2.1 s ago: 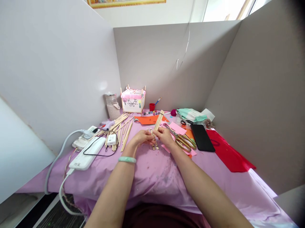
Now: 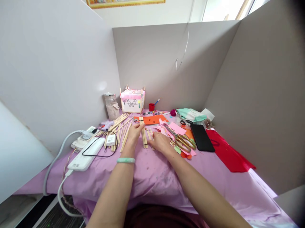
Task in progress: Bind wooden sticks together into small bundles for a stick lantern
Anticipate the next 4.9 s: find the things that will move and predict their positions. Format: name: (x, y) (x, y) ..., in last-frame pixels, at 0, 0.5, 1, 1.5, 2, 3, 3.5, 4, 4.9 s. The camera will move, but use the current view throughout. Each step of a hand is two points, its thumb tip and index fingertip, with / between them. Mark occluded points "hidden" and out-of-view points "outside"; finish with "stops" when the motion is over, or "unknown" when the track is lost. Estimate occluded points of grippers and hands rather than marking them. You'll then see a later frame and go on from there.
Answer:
tied bundle of wooden sticks: (143, 133) (144, 128) (148, 127) (149, 127) (150, 127) stops
tied bundle of wooden sticks: (151, 139) (153, 130) (152, 127) (154, 127) (154, 127) (152, 127) stops
left hand: (145, 123)/(145, 128) (146, 125)/(147, 125) (152, 127)/(152, 127) (151, 127)/(152, 127) (153, 128)/(154, 126) (154, 127)/(154, 127) (153, 127)/(154, 128) (154, 127)/(153, 132) (156, 122)/(155, 123)
right hand: (149, 140)/(154, 137) (153, 135)/(152, 134) (151, 134)/(151, 134) (152, 135)/(149, 133) (151, 135)/(149, 133) (152, 134)/(150, 135) (150, 134)/(149, 133) (150, 135)/(149, 132) (150, 137)/(150, 136)

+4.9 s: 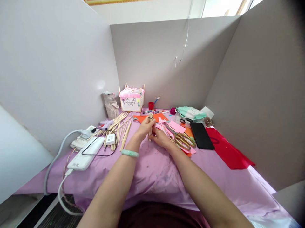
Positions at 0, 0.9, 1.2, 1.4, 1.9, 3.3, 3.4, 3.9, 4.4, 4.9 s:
right hand: (149, 136)/(149, 135) (149, 134)/(148, 131) (148, 133)/(148, 130) (149, 132)/(149, 131) (149, 133)/(148, 132) (150, 133)/(149, 130) (150, 133)/(149, 129) (148, 134)/(150, 125) (148, 132)/(150, 127) (152, 131)/(151, 131)

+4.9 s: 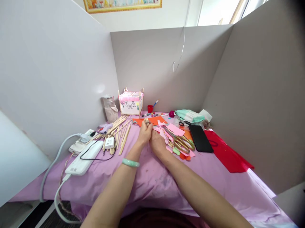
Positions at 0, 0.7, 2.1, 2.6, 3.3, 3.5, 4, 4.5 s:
tied bundle of wooden sticks: (148, 129) (148, 131) (158, 127) (155, 131) (151, 130) (151, 130) (148, 130) (154, 140)
tied bundle of wooden sticks: (148, 129) (148, 131) (158, 128) (156, 131) (152, 130) (152, 130) (148, 130) (155, 140)
left hand: (152, 125)/(150, 124) (152, 126)/(151, 127) (147, 132)/(148, 131) (160, 127)/(162, 123) (155, 126)/(156, 124) (156, 125)/(157, 125) (152, 124)/(151, 125) (159, 129)/(157, 133)
right hand: (151, 135)/(150, 134) (146, 137)/(146, 133) (159, 124)/(158, 127) (154, 130)/(153, 129) (147, 136)/(150, 137) (148, 137)/(150, 137) (150, 139)/(150, 139) (156, 128)/(151, 127)

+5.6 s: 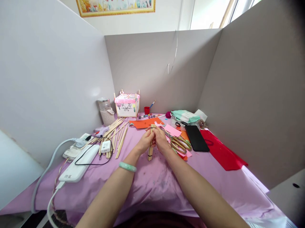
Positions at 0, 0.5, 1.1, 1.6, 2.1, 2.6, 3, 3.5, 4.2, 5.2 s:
tied bundle of wooden sticks: (151, 142) (146, 135) stops
tied bundle of wooden sticks: (152, 142) (146, 135) stops
left hand: (157, 132)/(155, 135) (148, 125)/(148, 130) (148, 126)/(148, 131) (148, 127)/(148, 131) (148, 127)/(148, 131) (148, 127)/(147, 131) (147, 127)/(149, 130) (146, 125)/(150, 125) stops
right hand: (153, 129)/(148, 130) (184, 129)/(193, 127) (187, 136)/(201, 132) (188, 136)/(202, 133) (188, 136)/(202, 133) (167, 128)/(165, 128) (144, 141)/(143, 140) (144, 142)/(144, 135) (145, 141)/(144, 138) (145, 141)/(144, 140)

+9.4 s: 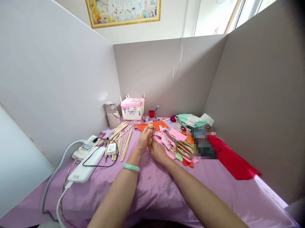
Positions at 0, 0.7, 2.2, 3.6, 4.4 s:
left hand: (152, 129)/(154, 129) (152, 130)/(153, 132) (148, 129)/(150, 130) (153, 129)/(152, 131) (154, 123)/(156, 129)

